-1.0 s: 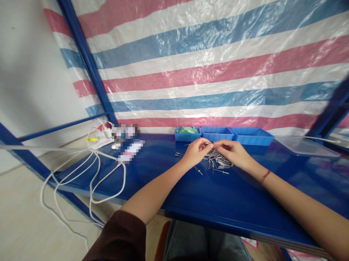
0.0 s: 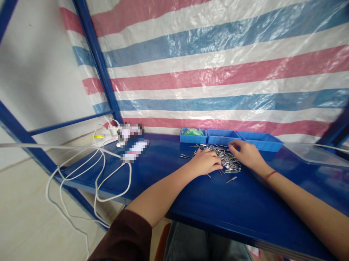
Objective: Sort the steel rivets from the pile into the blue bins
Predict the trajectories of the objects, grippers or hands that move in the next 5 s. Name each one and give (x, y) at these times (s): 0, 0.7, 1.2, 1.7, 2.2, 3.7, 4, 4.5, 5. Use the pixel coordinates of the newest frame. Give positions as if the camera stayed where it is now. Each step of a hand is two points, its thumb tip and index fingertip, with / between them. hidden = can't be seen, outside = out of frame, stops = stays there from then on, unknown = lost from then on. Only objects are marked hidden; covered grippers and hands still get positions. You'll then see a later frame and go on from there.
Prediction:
left hand: (224, 169)/(220, 167) (221, 153)/(219, 155) (219, 146)/(219, 150) (223, 151)/(224, 151) (220, 145)/(218, 146) (217, 148)/(218, 151) (219, 147)/(222, 152) (223, 151)/(222, 150) (221, 146)/(218, 147)
right hand: (229, 145)/(228, 145) (223, 152)/(220, 155) (222, 148)/(217, 146) (223, 147)/(221, 146) (225, 146)/(222, 149) (222, 147)/(217, 150) (223, 148)/(221, 149) (222, 150)/(218, 149) (221, 150)/(219, 155)

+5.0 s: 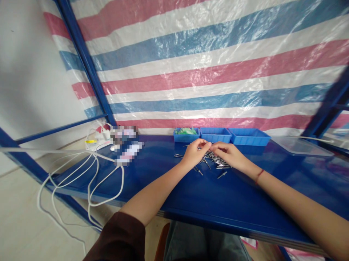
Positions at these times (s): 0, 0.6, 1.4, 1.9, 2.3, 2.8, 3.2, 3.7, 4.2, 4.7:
steel rivet: (210, 146) (214, 135) hidden hidden hidden hidden hidden hidden hidden hidden
steel rivet: hidden hidden hidden hidden (211, 147) (210, 145) (211, 143) (216, 137) (217, 135) (220, 130)
left hand: (211, 144)/(209, 145) (216, 166)/(214, 162) (213, 156)/(206, 150) (212, 155)/(208, 152) (212, 150)/(211, 147) (209, 143)/(209, 144) (210, 142)/(210, 143) (208, 145)/(209, 142) (212, 161)/(213, 161) (212, 160)/(213, 160)
right hand: (211, 148)/(209, 153) (214, 135)/(216, 138) (210, 157)/(210, 149) (212, 154)/(210, 155) (211, 149)/(209, 150) (209, 149)/(206, 150) (212, 146)/(209, 146) (218, 135)/(221, 142) (218, 136)/(217, 136) (225, 130)/(219, 131)

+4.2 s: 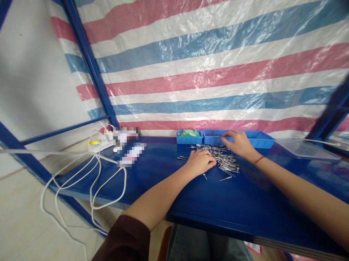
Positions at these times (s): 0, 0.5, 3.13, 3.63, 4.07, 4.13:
right hand: (222, 139)/(222, 138) (230, 132)/(224, 133) (238, 124)/(236, 127) (227, 133)/(226, 135) (227, 134)/(223, 135) (227, 133)/(223, 135)

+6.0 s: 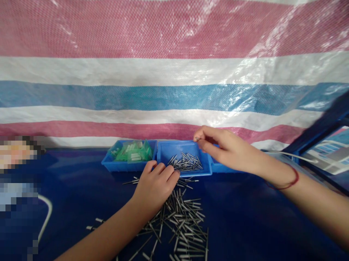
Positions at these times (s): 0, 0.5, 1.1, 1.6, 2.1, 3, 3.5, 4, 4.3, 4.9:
steel rivet: hidden hidden (188, 156) (226, 138) hidden hidden hidden hidden hidden hidden
left hand: (174, 175)/(176, 174) (176, 175)/(177, 174) (175, 176)/(175, 177) (173, 174)/(174, 176) (174, 176)/(175, 176) (170, 174)/(169, 180) (170, 175)/(170, 179) (170, 176)/(170, 179) (171, 176)/(171, 178) (171, 175)/(171, 175)
right hand: (200, 144)/(195, 149) (195, 159)/(196, 165) (192, 159)/(193, 161) (229, 141)/(226, 145) (190, 164)/(190, 167) (180, 167)/(183, 169) (182, 168)/(178, 170) (181, 174)/(177, 172) (182, 169)/(178, 169) (180, 168)/(178, 171)

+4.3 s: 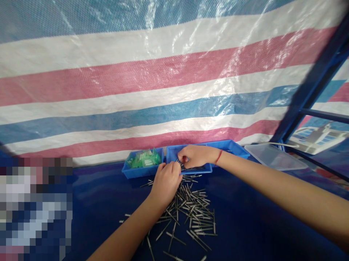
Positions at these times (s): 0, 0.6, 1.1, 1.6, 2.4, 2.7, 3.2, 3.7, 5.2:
blue plastic bin: (187, 160) (188, 159) (188, 158) (189, 158) (186, 158) (187, 161) (189, 168) (182, 197) (182, 197)
blue plastic bin: (228, 151) (228, 151) (228, 151) (228, 151) (228, 151) (226, 157) (227, 160) (235, 181) (235, 181)
steel rivet: hidden (183, 163) (185, 154) (215, 144) hidden hidden hidden hidden hidden
left hand: (179, 174)/(179, 175) (179, 172)/(179, 172) (178, 172)/(179, 171) (176, 173)/(179, 172) (180, 168)/(179, 165) (180, 167)/(181, 165) (180, 169)/(184, 162) (166, 203)/(172, 197) (167, 217)/(169, 208)
right hand: (187, 166)/(183, 167) (185, 166)/(184, 170) (189, 156)/(188, 158) (214, 146)/(210, 146) (197, 137)/(193, 137) (222, 147)/(219, 149) (215, 163)/(210, 158) (188, 209)/(186, 204) (175, 230)/(178, 215)

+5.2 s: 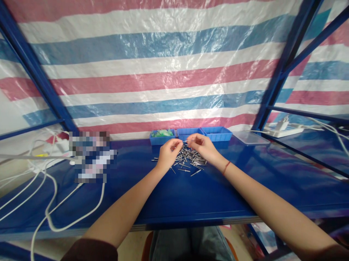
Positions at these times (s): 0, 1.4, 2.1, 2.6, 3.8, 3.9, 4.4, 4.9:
left hand: (182, 144)/(182, 143) (180, 153)/(183, 149) (185, 145)/(185, 144) (184, 145)/(184, 143) (185, 153)/(187, 155) (187, 151)/(187, 152) (187, 148)/(187, 147) (187, 149)/(188, 149)
right hand: (186, 143)/(187, 142) (193, 145)/(192, 148) (185, 149)/(185, 151) (193, 138)/(194, 143) (189, 154)/(187, 156) (188, 152)/(186, 153) (188, 149)/(187, 153) (189, 149)/(190, 150)

